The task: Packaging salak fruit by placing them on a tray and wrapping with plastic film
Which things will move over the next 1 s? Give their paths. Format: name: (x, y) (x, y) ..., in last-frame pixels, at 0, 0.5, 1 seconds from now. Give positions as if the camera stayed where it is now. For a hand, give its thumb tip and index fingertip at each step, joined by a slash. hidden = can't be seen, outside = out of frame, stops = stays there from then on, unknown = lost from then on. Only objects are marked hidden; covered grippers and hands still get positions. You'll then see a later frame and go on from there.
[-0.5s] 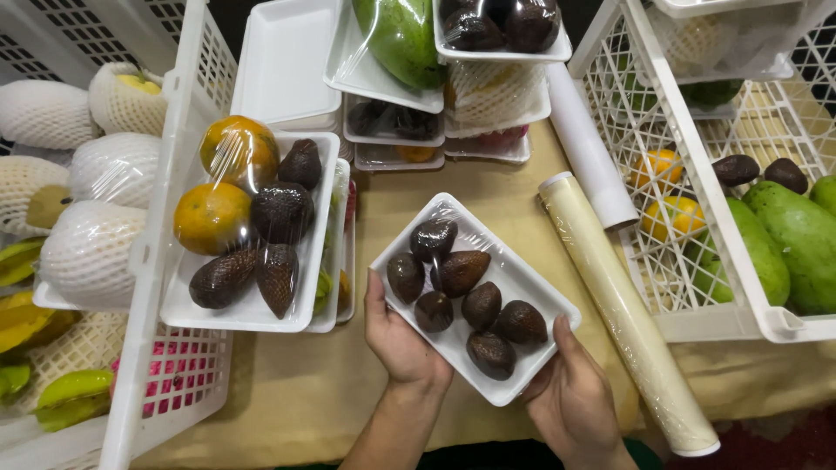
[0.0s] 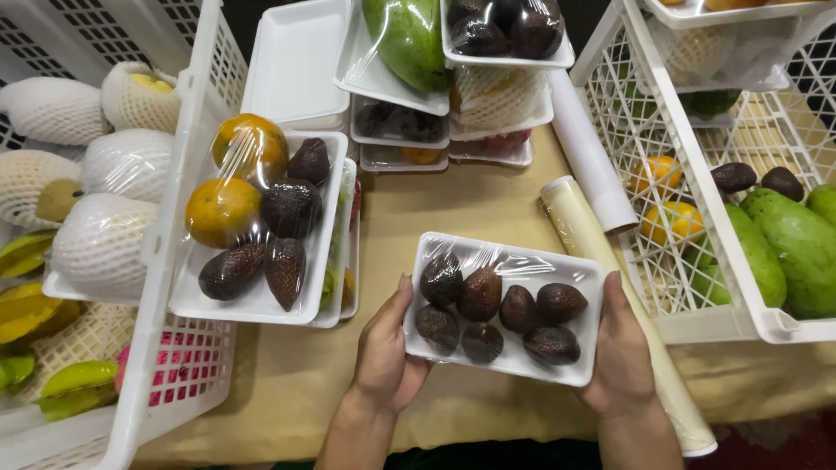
left hand: (409, 281)/(448, 267) (406, 298)/(429, 268) (402, 300)/(444, 279)
right hand: (611, 275)/(548, 261) (594, 296)/(559, 273) (595, 282)/(554, 264)

